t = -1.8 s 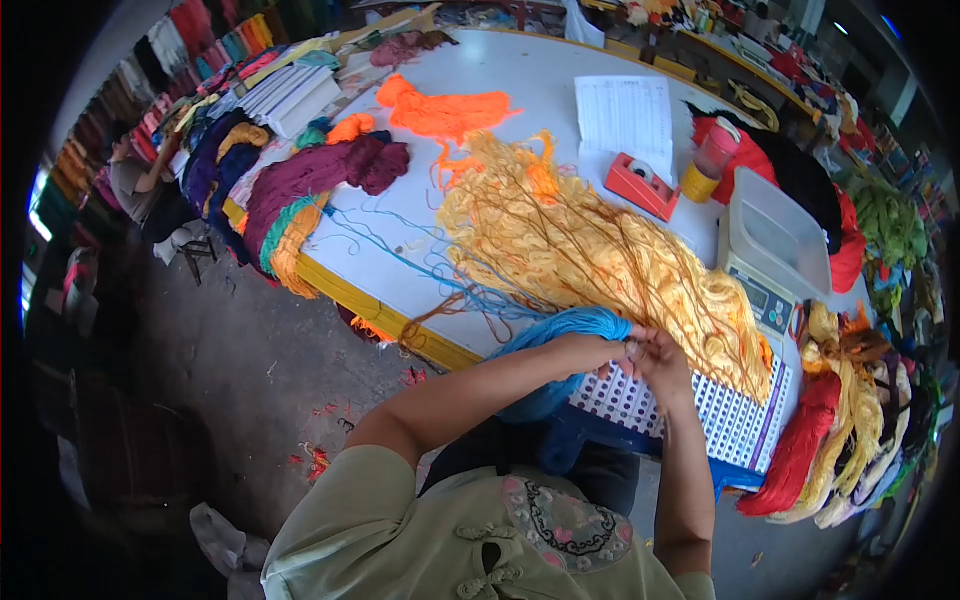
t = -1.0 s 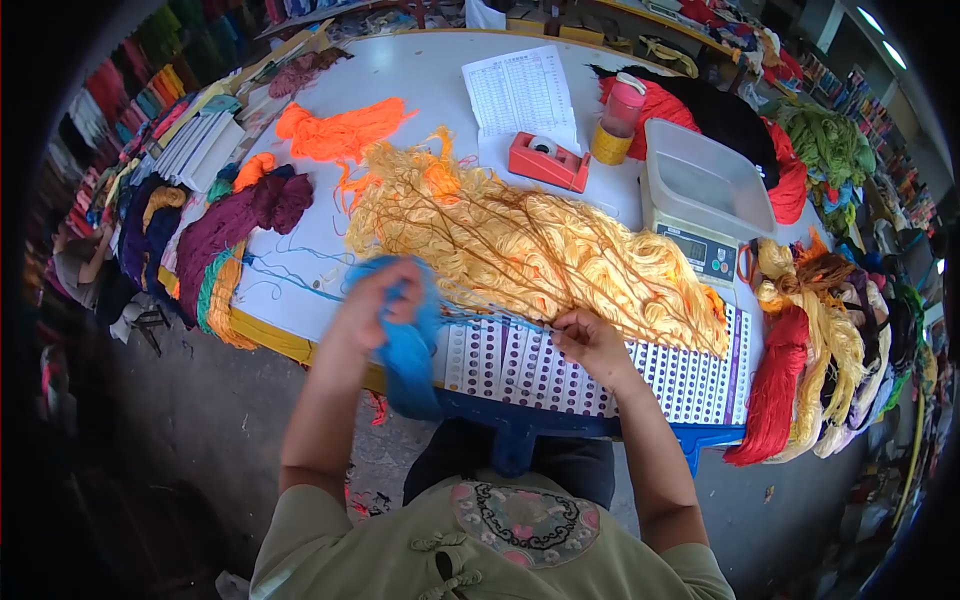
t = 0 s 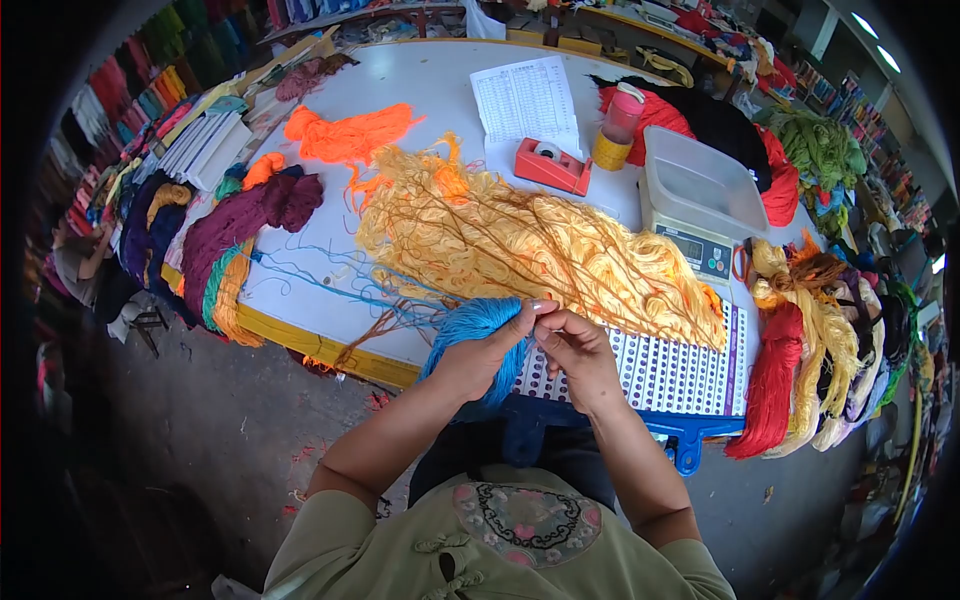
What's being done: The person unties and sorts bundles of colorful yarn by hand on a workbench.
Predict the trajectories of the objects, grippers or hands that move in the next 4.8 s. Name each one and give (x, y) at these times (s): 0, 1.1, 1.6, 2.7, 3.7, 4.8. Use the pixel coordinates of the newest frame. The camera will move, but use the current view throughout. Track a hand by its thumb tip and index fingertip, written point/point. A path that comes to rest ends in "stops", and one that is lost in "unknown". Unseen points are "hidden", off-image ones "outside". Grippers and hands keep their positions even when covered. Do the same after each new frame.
blue yarn bundle: (468, 327) (468, 326) (415, 317) (499, 342) (511, 324) (410, 323)
left hand: (527, 311)/(551, 306) (527, 317)/(538, 314) (463, 286)/(493, 267) (577, 328)/(560, 328) (567, 325)/(558, 340) (395, 229)/(398, 241)
right hand: (540, 332)/(537, 330) (588, 313)/(584, 315) (720, 330)/(714, 320) (590, 328)/(589, 333) (580, 324)/(588, 326) (585, 322)/(584, 327)

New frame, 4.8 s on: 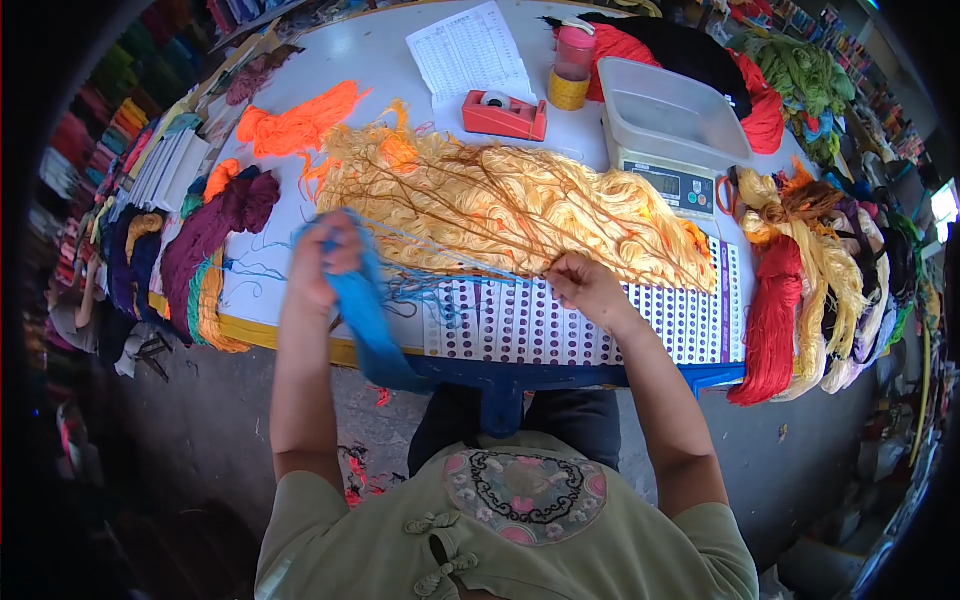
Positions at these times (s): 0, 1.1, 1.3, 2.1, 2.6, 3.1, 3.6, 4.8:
blue yarn bundle: (360, 307) (433, 296) (437, 299) (312, 381) (359, 385) (357, 340) (180, 283) (431, 333)
left hand: (330, 215)/(334, 226) (479, 273)/(506, 255) (480, 281)/(504, 263) (324, 359)/(354, 363) (417, 389)/(419, 360) (314, 244)/(322, 237) (86, 141)/(129, 100) (551, 306)/(576, 298)
right hand: (551, 277)/(552, 282) (549, 255)/(552, 254) (551, 267)/(552, 266) (758, 416)/(744, 413) (718, 487)/(696, 488) (598, 88)/(585, 86) (584, 247)/(588, 235) (570, 328)/(569, 323)

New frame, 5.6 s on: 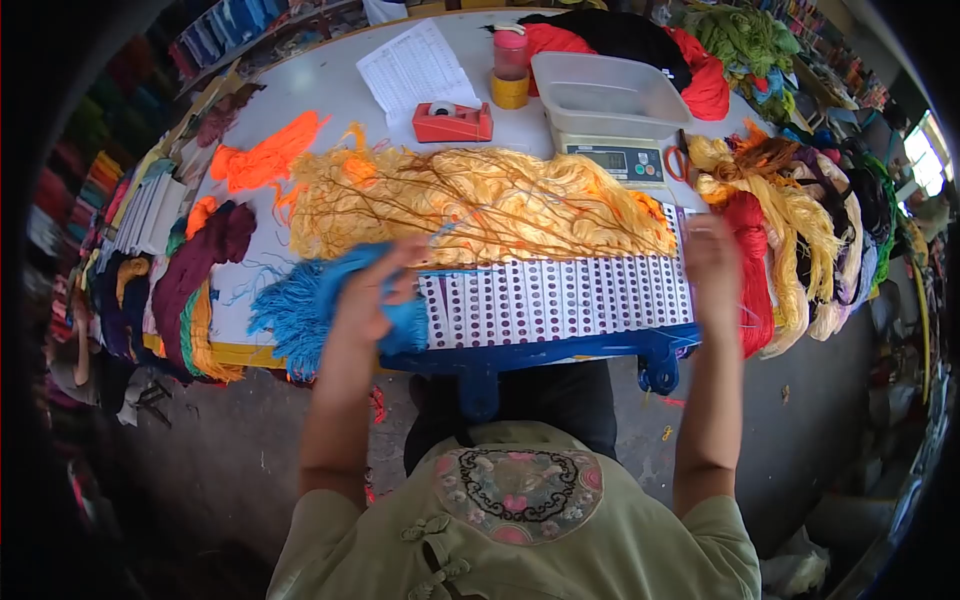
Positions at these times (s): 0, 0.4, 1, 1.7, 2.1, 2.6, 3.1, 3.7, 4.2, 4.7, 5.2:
blue yarn bundle: (322, 300) (371, 291) (376, 288) (375, 294) (338, 283) (357, 296) (365, 295) (346, 293) (380, 288) stops
left hand: (400, 250)/(419, 238) (510, 276)/(504, 279) (511, 270)/(506, 287) (521, 281)/(525, 283) (270, 207)/(279, 212) (447, 239)/(492, 231) (477, 249)/(500, 249) (463, 244)/(478, 247) (528, 267)/(525, 280) (518, 256)/(517, 264) (529, 270)/(525, 266)
right hand: (691, 251)/(685, 229) (523, 267)/(525, 265) (524, 264)/(528, 257) (517, 264)/(516, 255) (509, 282)/(517, 272) (486, 277)/(484, 267) (526, 273)/(523, 274) (635, 236)/(628, 231) (545, 263)/(548, 262) (546, 267)/(548, 268) (532, 270)/(535, 263)

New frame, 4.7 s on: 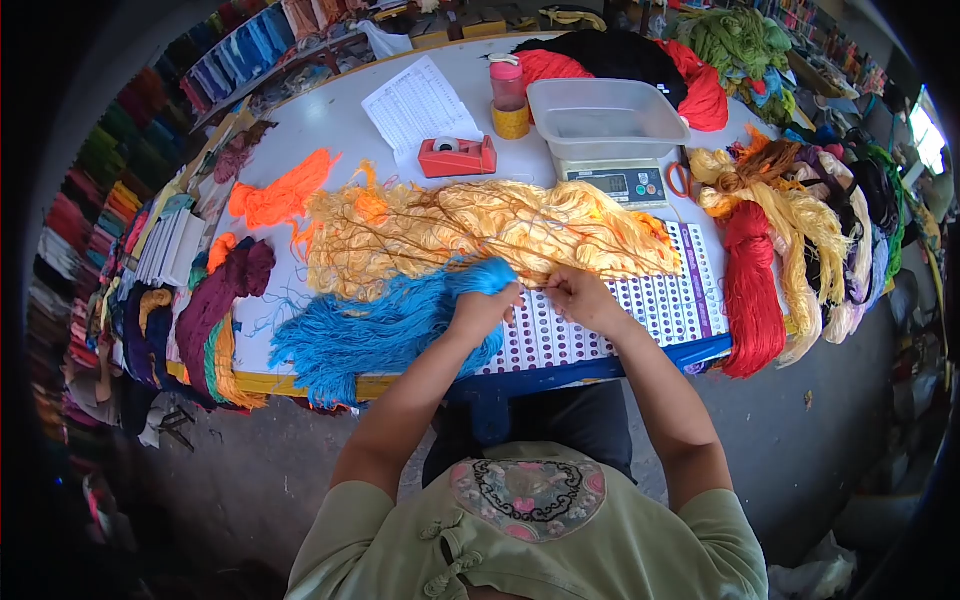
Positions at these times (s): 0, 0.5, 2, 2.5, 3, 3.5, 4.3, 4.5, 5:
blue yarn bundle: (390, 322) (397, 324) (396, 321) (404, 327) (409, 325) (411, 324) (409, 326) (392, 327) (358, 327)
left hand: (522, 286)/(522, 293) (535, 298)/(531, 294) (374, 252)/(389, 250) (558, 301)/(555, 307) (556, 300)/(545, 309) (555, 297)/(553, 304) (566, 303)/(557, 311) (471, 269)/(468, 278) (442, 256)/(456, 252)
right hand: (551, 295)/(553, 295) (535, 299)/(539, 291) (748, 263)/(742, 259) (568, 289)/(569, 289) (569, 289)/(571, 289) (562, 292)/(568, 287) (561, 291)/(561, 278) (562, 292)/(566, 292) (553, 292)/(556, 289)

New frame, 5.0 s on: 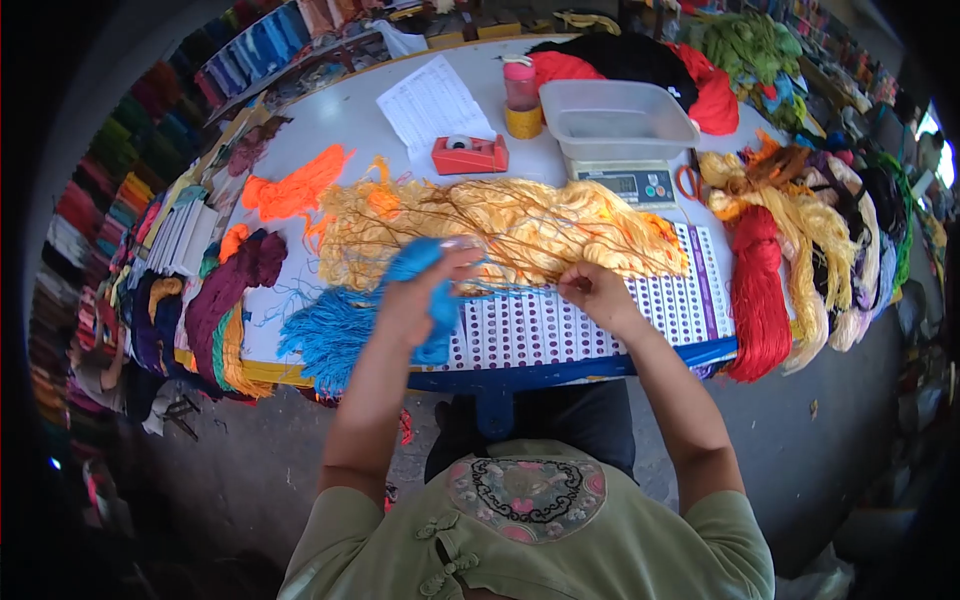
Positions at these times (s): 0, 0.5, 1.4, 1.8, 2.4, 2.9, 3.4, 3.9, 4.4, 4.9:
blue yarn bundle: (367, 315) (407, 317) (406, 316) (403, 318) (378, 310) (402, 310) (426, 315) (431, 313) (439, 313) (401, 310)
left hand: (452, 248)/(465, 245) (525, 261)/(551, 255) (519, 255)/(545, 254) (519, 257)/(543, 254) (336, 230)/(344, 226) (547, 274)/(552, 278) (578, 292)/(575, 300) (572, 294)/(568, 306) (575, 286)/(590, 285) (492, 252)/(489, 262)
right hand: (560, 288)/(564, 286) (543, 289)/(544, 285) (543, 287)/(543, 282) (540, 289)/(540, 289) (760, 268)/(753, 263) (611, 288)/(606, 288) (596, 287)/(599, 287) (593, 289)/(597, 289) (595, 298)/(596, 293) (587, 300)/(591, 293)

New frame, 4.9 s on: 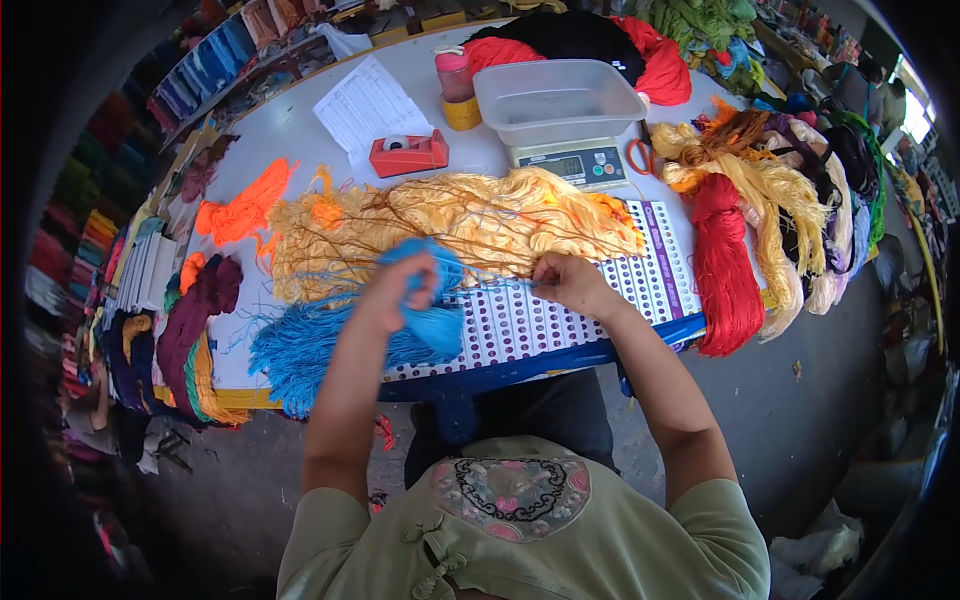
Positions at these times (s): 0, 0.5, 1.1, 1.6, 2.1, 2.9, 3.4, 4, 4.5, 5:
blue yarn bundle: (345, 327) (324, 339) (354, 334) (364, 331) (368, 332) (373, 331) (375, 332) (372, 326) (386, 323) (385, 322)
left hand: (429, 255)/(428, 267) (412, 256)/(442, 249) (475, 266)/(506, 265) (495, 269)/(520, 261) (507, 273)/(527, 266) (518, 279)/(529, 267) (507, 273)/(523, 264) (525, 271)/(532, 270) (547, 286)/(541, 294) (543, 285)/(541, 295)
right hand: (537, 293)/(541, 285) (514, 288)/(518, 282) (507, 292)/(510, 296) (525, 280)/(519, 279) (521, 284)/(518, 280) (532, 287)/(532, 287) (578, 269)/(576, 274) (598, 264)/(598, 264) (559, 281)/(561, 279) (554, 279)/(561, 281)

